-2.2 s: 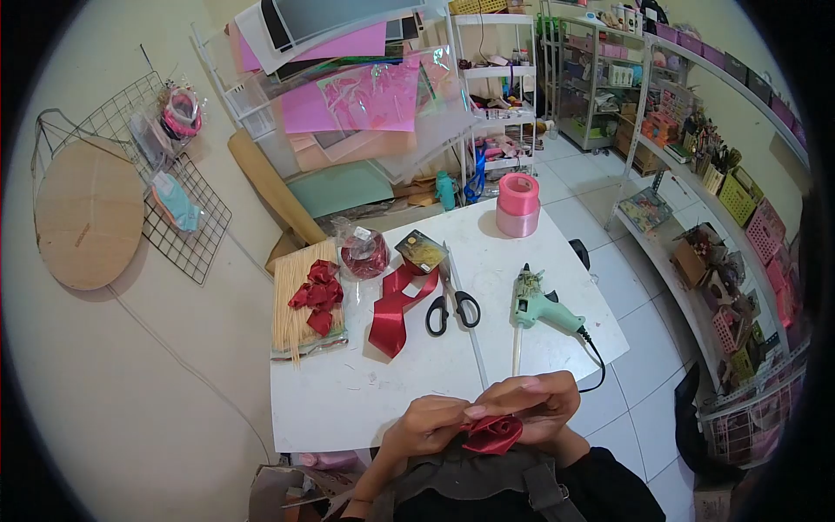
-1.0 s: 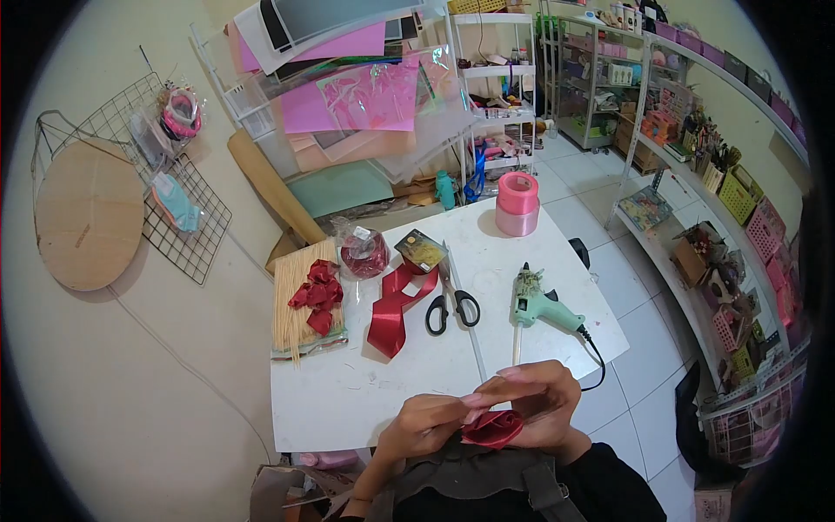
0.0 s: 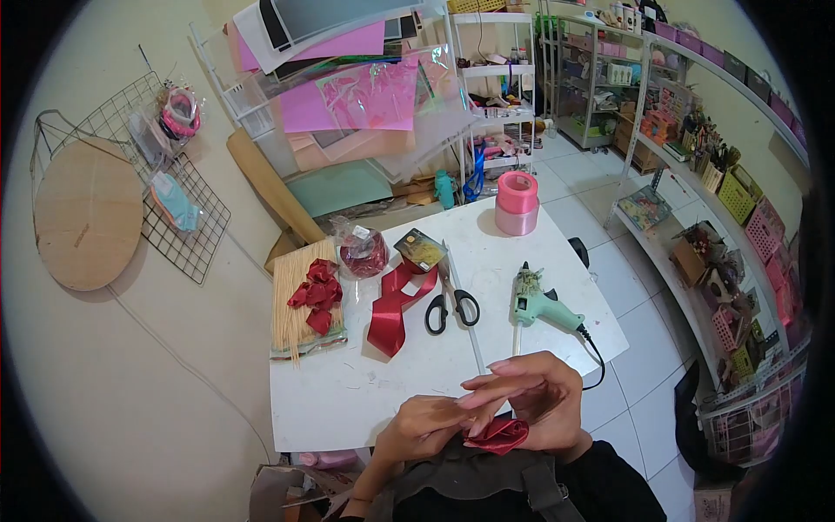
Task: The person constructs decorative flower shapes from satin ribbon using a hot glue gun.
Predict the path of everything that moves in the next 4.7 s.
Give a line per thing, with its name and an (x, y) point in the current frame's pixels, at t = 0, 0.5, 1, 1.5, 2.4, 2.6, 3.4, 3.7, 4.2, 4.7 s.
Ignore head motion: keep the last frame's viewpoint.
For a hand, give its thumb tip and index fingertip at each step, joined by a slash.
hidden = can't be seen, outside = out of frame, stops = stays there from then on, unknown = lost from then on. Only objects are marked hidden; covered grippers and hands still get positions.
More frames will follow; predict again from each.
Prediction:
red ribbon rose on a wooden skewer: (498, 436) (498, 437) (494, 437) (494, 431) (495, 455) (490, 458) (481, 439) (479, 430) (452, 363) (434, 391)
left hand: (462, 422)/(471, 412) (465, 426)/(470, 413) (456, 421)/(463, 409) (455, 417)/(467, 402) (451, 433)/(464, 421) (448, 432)/(457, 422) (448, 419)/(453, 413) (447, 408)/(471, 389) (415, 379)/(428, 347) (424, 376)/(411, 356)
right hand: (486, 444)/(488, 364) (478, 448)/(490, 363) (474, 451)/(481, 373) (480, 445)/(482, 362) (487, 457)/(485, 389) (483, 464)/(473, 392) (471, 464)/(461, 389) (472, 469)/(473, 364) (596, 352)/(622, 283) (438, 403)/(439, 379)

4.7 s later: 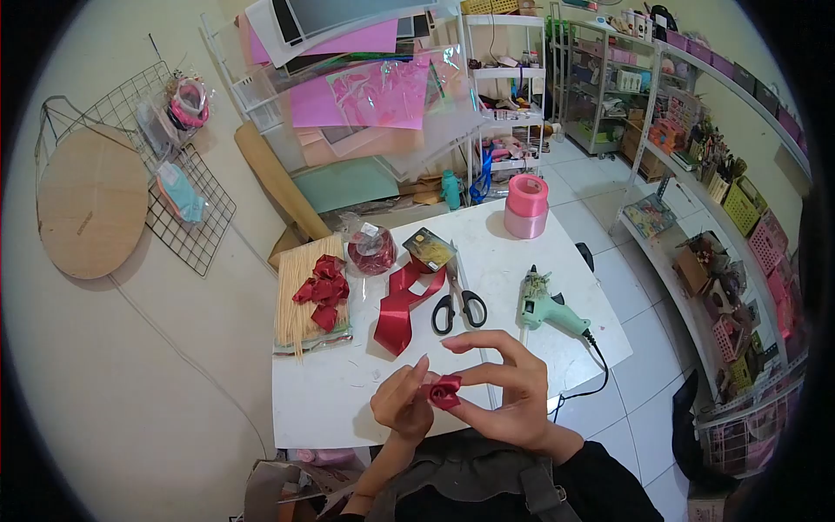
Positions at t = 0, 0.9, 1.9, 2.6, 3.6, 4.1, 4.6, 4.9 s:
red ribbon rose on a wooden skewer: (444, 391) (427, 434) (420, 398) (463, 384) (431, 344) (441, 331) (431, 326) (427, 334)
left hand: (432, 376)/(421, 355) (416, 401)/(413, 378) (433, 386)/(421, 368) (452, 376)/(446, 358) (427, 359)/(427, 351) (436, 343)/(435, 326) (427, 339)/(430, 324) (427, 341)/(428, 326)
right hand: (448, 404)/(450, 380) (442, 429)/(444, 383) (446, 408)/(435, 375) (471, 392)/(477, 378) (438, 381)/(440, 336) (444, 356)/(439, 309) (443, 354)/(445, 273) (434, 346)/(428, 320)

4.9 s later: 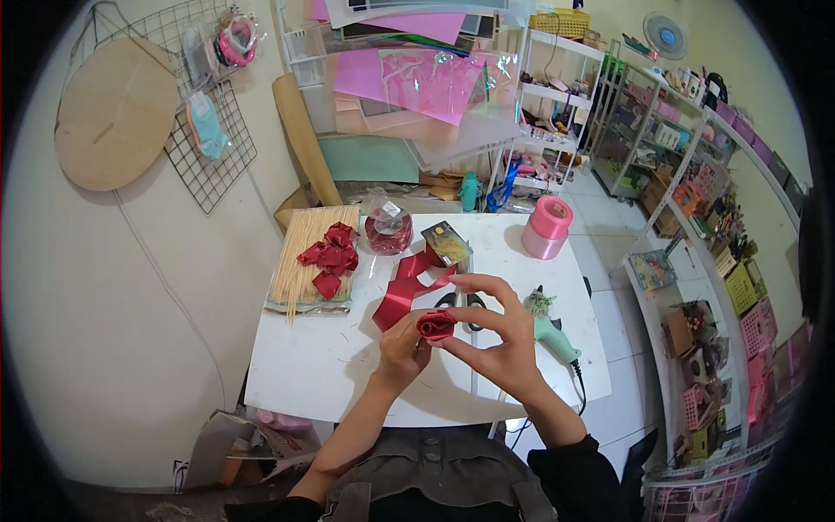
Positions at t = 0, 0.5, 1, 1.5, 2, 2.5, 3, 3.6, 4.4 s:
red ribbon rose on a wooden skewer: (436, 326) (417, 329) (384, 296) (394, 307) (392, 306) (373, 306) (333, 286) (387, 361) (310, 327)
left hand: (429, 333)/(436, 318) (433, 338)/(434, 327) (420, 323)/(424, 322) (424, 329)/(420, 321) (420, 332)/(417, 321) (416, 330)/(415, 323) (364, 322)/(376, 314) (419, 327)/(409, 313) (388, 321)/(386, 320)
right hand: (443, 339)/(446, 312) (447, 355)/(454, 304) (482, 333)/(497, 292) (427, 319)/(430, 306) (429, 320)/(431, 303) (425, 327)/(430, 301) (543, 322)/(505, 287) (519, 313)/(422, 315) unknown

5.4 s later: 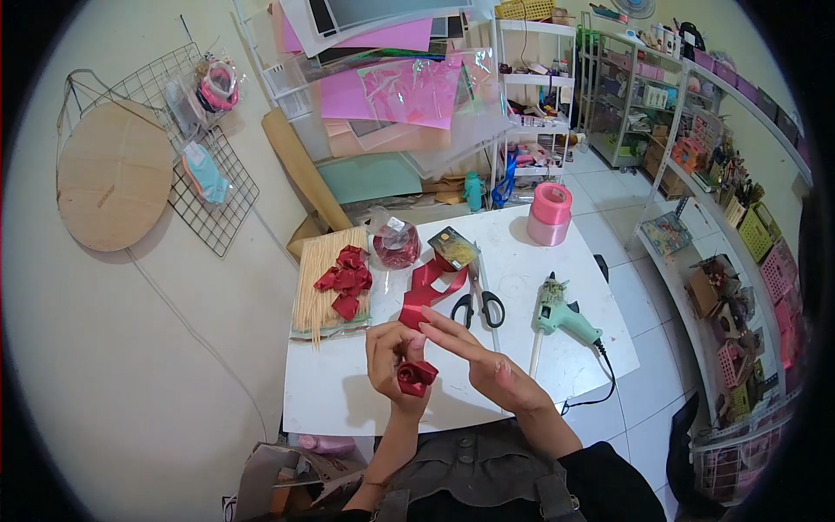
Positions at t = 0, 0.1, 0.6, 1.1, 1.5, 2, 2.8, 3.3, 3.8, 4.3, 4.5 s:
red ribbon rose on a wooden skewer: (415, 378) (389, 370) (325, 351) (352, 333) (358, 328) (358, 327) (357, 327) (366, 330) (355, 335) (381, 383) (400, 392)
left hand: (421, 333)/(414, 332) (420, 333)/(412, 334) (395, 335)/(394, 334) (421, 335)/(421, 330) (427, 332)/(425, 322) (428, 332)/(427, 323) (423, 333)/(428, 324) (404, 348)/(447, 330) (406, 352)/(435, 323) (486, 365)/(478, 345) (480, 357)/(477, 348)
right hand: (510, 367)/(423, 333) (512, 362)/(424, 332) (502, 341)/(473, 330) (502, 330)/(493, 335) (508, 341)/(493, 346) (510, 342)/(496, 354) (503, 360)/(490, 369) (463, 346)/(471, 316) (525, 317)/(505, 319) (505, 343)/(441, 304) unknown

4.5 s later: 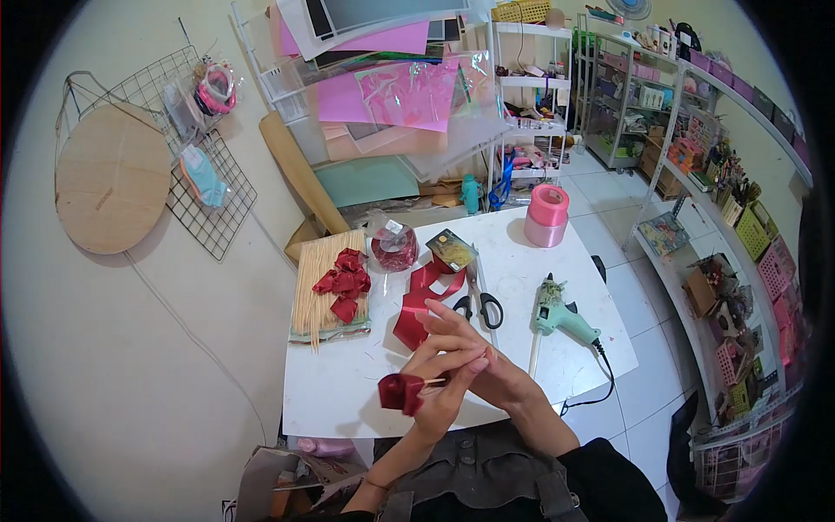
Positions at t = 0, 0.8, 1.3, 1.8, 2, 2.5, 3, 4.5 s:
red ribbon rose on a wooden skewer: (401, 393) (360, 363) (360, 333) (377, 313) (392, 310) (428, 326) (449, 373) (280, 368)
left hand: (479, 357)/(476, 349) (428, 331)/(436, 331) (447, 338)/(454, 323) (456, 332)/(455, 325) (456, 326)/(452, 319) (449, 347)/(460, 342) (464, 364)/(467, 349) (305, 372)/(306, 358)

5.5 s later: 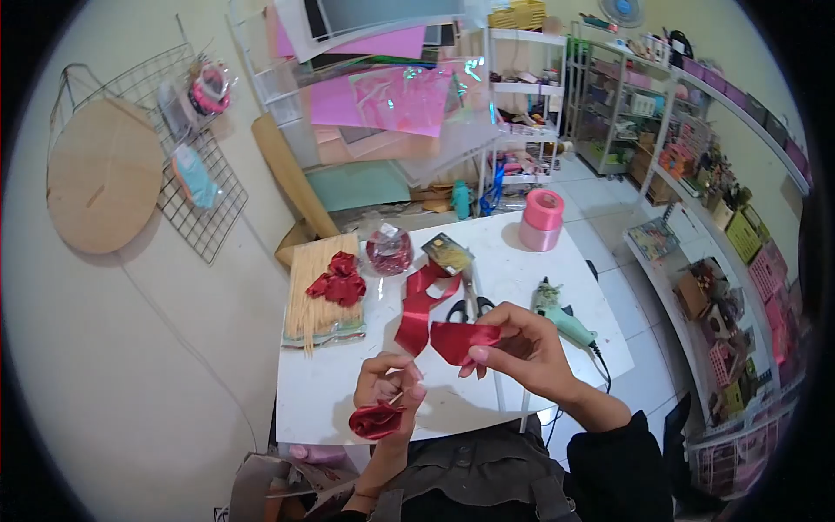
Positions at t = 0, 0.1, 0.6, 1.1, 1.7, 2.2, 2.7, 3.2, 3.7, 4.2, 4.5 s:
red ribbon rose on a wooden skewer: (376, 420) (407, 404) (389, 367) (396, 348) (410, 374) (416, 379) (419, 379) (415, 379) (409, 378) stops
red satin ribbon petal: (461, 342) (490, 344) (463, 330) (456, 323) (461, 330) (465, 334) (466, 335) (464, 335) (459, 332) stops
mint green hot glue gun: (555, 317) (555, 317) (555, 317) (566, 302) (532, 353) (533, 351) (534, 352) (531, 354) (527, 360) (525, 365) (525, 368)
left hand: (421, 387)/(396, 362) (455, 380)/(432, 351) (443, 339)/(439, 335) (443, 333)/(432, 328) (448, 339)/(439, 338) (453, 342)/(445, 344) (454, 342)/(446, 344) (453, 343)/(444, 342) (449, 342)/(438, 341) (443, 340)/(433, 337) (440, 339)/(431, 336)
right hand: (477, 351)/(471, 346) (491, 358)/(492, 349) (565, 335)/(567, 289) (573, 321)/(581, 294) (503, 376)/(517, 353) (502, 373)/(519, 353) (503, 373)/(518, 354) (502, 376)/(516, 358) (501, 381)/(515, 365) (501, 387)/(514, 368) (502, 388)/(516, 372)

